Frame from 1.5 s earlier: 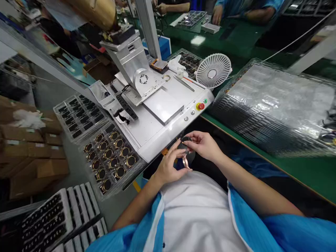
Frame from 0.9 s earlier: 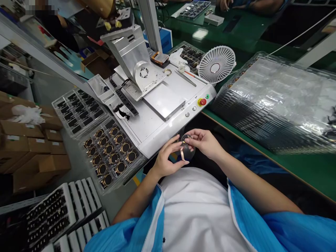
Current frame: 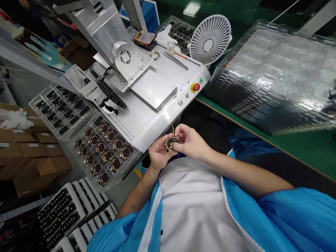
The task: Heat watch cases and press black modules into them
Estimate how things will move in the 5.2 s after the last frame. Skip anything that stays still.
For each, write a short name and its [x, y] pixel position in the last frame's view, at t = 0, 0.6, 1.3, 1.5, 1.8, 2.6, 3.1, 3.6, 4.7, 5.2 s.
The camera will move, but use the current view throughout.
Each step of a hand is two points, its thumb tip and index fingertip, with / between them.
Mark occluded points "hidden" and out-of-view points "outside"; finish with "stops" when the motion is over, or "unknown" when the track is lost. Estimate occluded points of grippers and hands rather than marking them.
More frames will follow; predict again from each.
rose-gold watch case: [172, 144] [172, 144] [173, 142] [169, 139] [163, 141] [168, 139] [171, 139] outside outside outside
round black module: [173, 143] [172, 144] [173, 142] [169, 139] [163, 141] [168, 139] [171, 139] outside outside outside
left hand: [178, 153]/[166, 136] [177, 153]/[167, 136] [177, 151]/[167, 137] [171, 146]/[164, 133] [166, 147]/[160, 132] [173, 145]/[160, 129] [176, 146]/[163, 132] [187, 151]/[184, 150] [186, 150]/[182, 149] [193, 148]/[190, 148]
right hand: [172, 145]/[176, 137] [171, 144]/[175, 135] [166, 146]/[178, 142] [162, 143]/[173, 139] [167, 87]/[180, 93] [160, 143]/[173, 141] [164, 142]/[174, 139] outside outside outside

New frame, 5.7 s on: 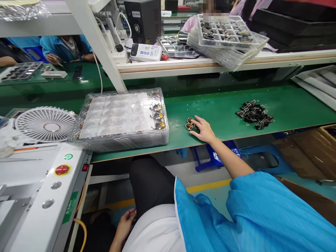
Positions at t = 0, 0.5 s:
rose-gold watch case with black module: [195, 125] [208, 131]
left hand: [140, 208]/[139, 214] [135, 215]/[135, 217]
right hand: [190, 131]/[190, 121] [201, 131]/[202, 127]

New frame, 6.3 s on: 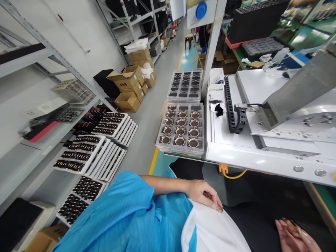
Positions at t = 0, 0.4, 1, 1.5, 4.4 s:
rose-gold watch case: [295, 226] [294, 226] [289, 222] [284, 218] hidden
rose-gold watch case: [208, 196] [208, 196] [207, 195] [324, 123] hidden
left hand: [217, 211]/[214, 209] [217, 211]/[213, 209] [217, 211]/[213, 209] [306, 140]/[296, 142] unknown

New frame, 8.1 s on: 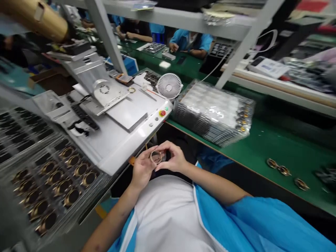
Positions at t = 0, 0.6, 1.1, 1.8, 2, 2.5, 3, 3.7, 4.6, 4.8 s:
rose-gold watch case: [156, 157] [150, 161] [152, 163] [150, 170] [150, 170] [143, 179] [146, 179] [134, 181] [151, 179] [151, 179]
round black module: hidden [244, 110] [244, 110] [233, 111] [228, 112] [146, 156] [144, 154] [130, 161] [144, 157] [146, 158]
left hand: [156, 163]/[155, 148] [152, 162]/[150, 155] [155, 166]/[152, 158] [153, 174]/[149, 165] [152, 175]/[150, 164] [139, 192]/[147, 159] [145, 195]/[143, 156] [132, 192]/[133, 161] [157, 192]/[147, 167] [156, 188]/[152, 166]
right hand: [155, 174]/[158, 151] [243, 113]/[241, 110] [241, 113]/[243, 112] unknown

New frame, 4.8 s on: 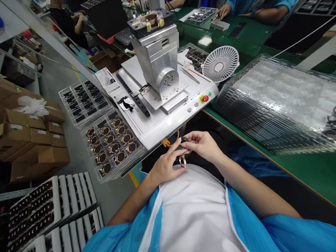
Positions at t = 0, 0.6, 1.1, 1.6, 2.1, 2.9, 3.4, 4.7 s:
rose-gold watch case: [183, 162] [172, 151] [175, 155] [177, 156] [177, 155] [168, 148] [167, 150] [173, 150]
round black module: [184, 141] [180, 149] [176, 155] [177, 156] [177, 155] [168, 148] [167, 150] [173, 150]
left hand: [186, 171]/[186, 151] [174, 159]/[169, 144] [180, 166]/[171, 147] [180, 167]/[171, 148] [180, 166]/[171, 147] [168, 153]/[166, 142] [174, 157]/[159, 139] [178, 155]/[167, 139]
right hand: [179, 146]/[182, 142] [177, 150]/[183, 150] [174, 156]/[181, 148] [176, 156]/[181, 147] [174, 157]/[180, 147] [172, 120]/[181, 121] [180, 102]/[188, 109] [169, 153]/[179, 153]

